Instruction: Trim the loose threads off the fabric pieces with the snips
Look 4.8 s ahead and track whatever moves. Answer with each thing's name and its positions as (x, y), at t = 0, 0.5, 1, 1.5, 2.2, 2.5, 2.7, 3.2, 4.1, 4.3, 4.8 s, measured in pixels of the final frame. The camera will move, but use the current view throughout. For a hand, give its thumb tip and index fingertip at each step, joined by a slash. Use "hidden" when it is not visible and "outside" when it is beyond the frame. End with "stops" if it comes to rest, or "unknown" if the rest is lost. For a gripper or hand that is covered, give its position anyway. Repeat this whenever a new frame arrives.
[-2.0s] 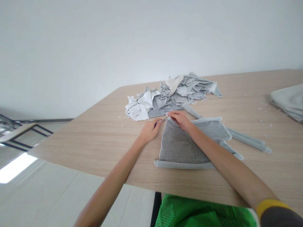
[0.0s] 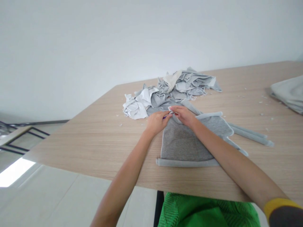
purple-handled thread snips: (167, 115) (167, 116) (167, 116) (161, 117) (141, 113) (137, 113) (140, 112) stops
small clump of white thread: hidden hidden hidden (173, 109) (165, 108) (155, 123) (155, 123) (155, 123) (156, 122) (158, 123) (158, 123)
left hand: (171, 117)/(169, 114) (170, 119)/(168, 115) (170, 119)/(168, 117) (165, 118)/(163, 117) (145, 109)/(145, 111) (141, 108)/(142, 110) (142, 108)/(143, 110) (143, 109)/(144, 111) (142, 108)/(143, 110) (143, 109)/(143, 111) (145, 109)/(145, 110)
right hand: (170, 107)/(168, 107) (170, 107)/(168, 108) (170, 107)/(169, 109) (173, 107)/(171, 107) (166, 108)/(165, 109) (159, 119)/(153, 119) (161, 116)/(153, 116) (158, 119)/(155, 119) (155, 119)/(151, 121) (151, 121)/(151, 121) (185, 105)/(180, 105)

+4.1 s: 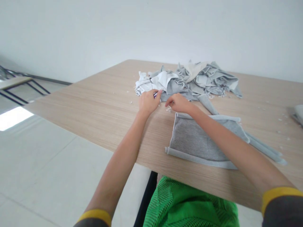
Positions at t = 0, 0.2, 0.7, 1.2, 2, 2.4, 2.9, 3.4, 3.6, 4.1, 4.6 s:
purple-handled thread snips: (156, 94) (156, 95) (157, 95) (161, 97) (160, 95) (153, 92) (160, 94) (162, 94) (162, 95) (159, 94) (159, 94)
left hand: (161, 91)/(159, 93) (161, 92)/(159, 94) (162, 93)/(161, 94) (168, 95)/(166, 94) (167, 92)/(165, 92) (159, 87)/(159, 89) (166, 92)/(165, 92) (167, 92)/(166, 93) (167, 93)/(166, 94) (165, 91)/(165, 92) (165, 90)/(164, 92)
right hand: (169, 106)/(164, 107) (165, 107)/(164, 107) (207, 100)/(201, 99) (244, 120)/(245, 120) (241, 103)/(237, 103) (166, 105)/(167, 105) (168, 100)/(169, 99) (189, 121)/(188, 118) (186, 123)/(186, 124) (169, 106)/(167, 107) (166, 99)/(166, 101)

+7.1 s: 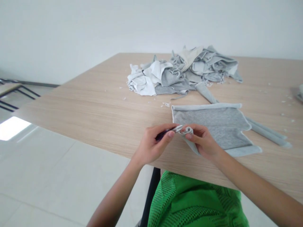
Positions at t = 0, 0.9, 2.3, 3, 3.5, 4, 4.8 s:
purple-handled thread snips: (170, 131) (178, 135) (176, 138) (172, 135) (171, 133) (171, 131) (152, 119)
left hand: (175, 132)/(179, 126) (180, 137)/(181, 123) (176, 141)/(180, 130) (174, 137)/(179, 128) (175, 133)/(177, 128) (174, 131)/(177, 127) (158, 117)/(158, 112)
right hand: (185, 136)/(184, 131) (184, 136)/(182, 132) (181, 142)/(180, 138) (180, 137)/(178, 132) (178, 133)/(178, 131) (178, 132)/(178, 132) (176, 136)/(177, 132)

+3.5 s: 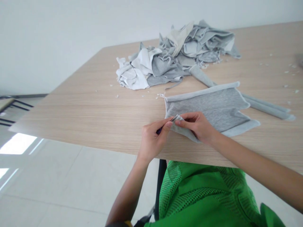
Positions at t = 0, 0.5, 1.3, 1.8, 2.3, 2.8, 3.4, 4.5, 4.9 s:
purple-handled thread snips: (168, 124) (168, 122) (146, 113) (144, 108) (161, 127) (165, 128) (166, 128) (166, 126) (164, 125)
left hand: (171, 123)/(174, 118) (170, 122)/(173, 117) (152, 110)/(152, 105) (147, 111)/(145, 105) (169, 127)/(169, 117) (171, 128)/(171, 119) (171, 130)/(170, 119) (168, 127)/(172, 122) (167, 122)/(172, 123)

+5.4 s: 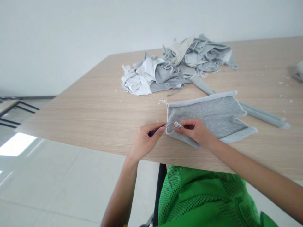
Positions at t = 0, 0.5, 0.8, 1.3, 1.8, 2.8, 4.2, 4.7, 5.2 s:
purple-handled thread snips: (160, 129) (164, 130) (165, 129) (166, 126) (147, 118) (153, 116) (178, 109) (180, 110) (182, 114)
left hand: (165, 128)/(168, 124) (171, 130)/(173, 125) (171, 128)/(174, 126) (170, 122)/(175, 126) (154, 118)/(155, 115) (160, 117)/(161, 111) (182, 112)/(184, 104) (184, 115)/(185, 104) (185, 116)/(186, 111)
right hand: (173, 132)/(174, 129) (173, 132)/(173, 131) (173, 133)/(174, 132) (173, 134)/(175, 133) (173, 134)/(173, 133) (176, 126)/(174, 127) unknown

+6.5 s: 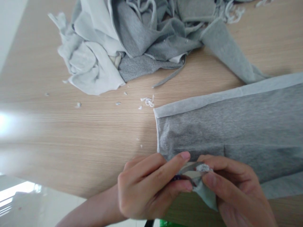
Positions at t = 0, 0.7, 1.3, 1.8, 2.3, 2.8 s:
purple-handled thread snips: (184, 174) (182, 176) (163, 166) (181, 185) (181, 179) (181, 181)
left hand: (195, 188)/(186, 157) (188, 185)/(186, 163) (182, 182)/(182, 155) (191, 204)/(186, 168) (187, 193)/(184, 160) (187, 197)/(184, 164)
right hand: (201, 174)/(203, 169) (200, 178)/(203, 171) (200, 174)/(200, 175) (199, 174)/(198, 176) (202, 178)/(197, 181) (203, 178)/(197, 174)

